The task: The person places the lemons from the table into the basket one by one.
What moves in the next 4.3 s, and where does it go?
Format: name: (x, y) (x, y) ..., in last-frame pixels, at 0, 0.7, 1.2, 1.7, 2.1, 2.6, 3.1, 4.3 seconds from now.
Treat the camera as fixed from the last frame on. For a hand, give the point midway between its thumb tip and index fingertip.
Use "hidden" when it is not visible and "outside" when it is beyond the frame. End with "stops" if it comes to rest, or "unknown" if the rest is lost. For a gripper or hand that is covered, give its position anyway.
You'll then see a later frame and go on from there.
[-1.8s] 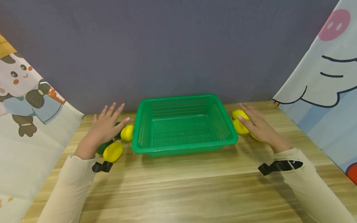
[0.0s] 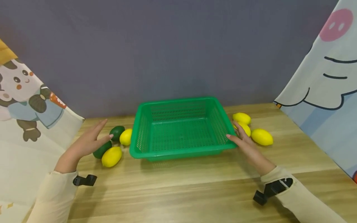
dark green lemon: (102, 149) (102, 149) (102, 149) (102, 149) (102, 149) (103, 150) (103, 149) (99, 141)
left hand: (109, 128) (108, 135) (108, 139) (107, 141) (106, 142) (106, 143) (106, 143) (103, 134)
right hand: (234, 127) (232, 130) (230, 133) (228, 133) (228, 133) stops

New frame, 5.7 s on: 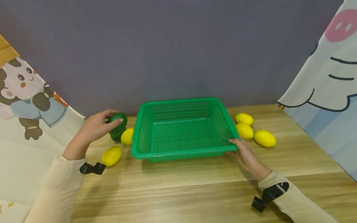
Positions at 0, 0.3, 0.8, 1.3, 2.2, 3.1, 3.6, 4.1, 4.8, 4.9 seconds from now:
dark green lemon: (117, 123) (123, 119) (130, 117) (139, 112) (156, 111) (170, 110) (173, 113) (172, 118) (170, 125) (170, 127)
left hand: (120, 117) (126, 113) (134, 111) (144, 105) (162, 104) (176, 103) (179, 107) (178, 113) (178, 121) (178, 123)

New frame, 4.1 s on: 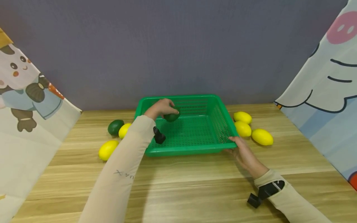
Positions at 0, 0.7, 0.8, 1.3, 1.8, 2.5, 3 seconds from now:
dark green lemon: (171, 114) (169, 122) (169, 123) (171, 126) stops
left hand: (178, 109) (177, 118) (177, 120) (178, 121) (179, 119) (168, 102) (145, 93)

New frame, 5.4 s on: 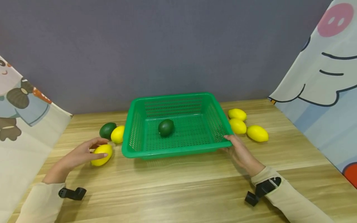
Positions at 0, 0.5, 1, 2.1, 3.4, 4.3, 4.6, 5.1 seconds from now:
yellow lemon: (102, 155) (102, 154) (102, 154) (99, 150) (114, 127) (139, 111) (148, 106) (161, 102)
left hand: (107, 148) (108, 150) (109, 152) (106, 148) (121, 125) (147, 108) (156, 104) (169, 100)

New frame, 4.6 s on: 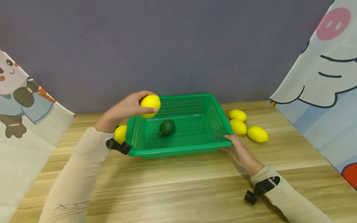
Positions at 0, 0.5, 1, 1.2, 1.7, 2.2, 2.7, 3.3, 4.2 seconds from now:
yellow lemon: (150, 106) (163, 102) (174, 102) (177, 103) (183, 107) (189, 118) (189, 129) (188, 131) (187, 130)
left hand: (158, 104) (171, 100) (182, 100) (185, 101) (191, 106) (197, 118) (197, 130) (195, 133) (195, 130)

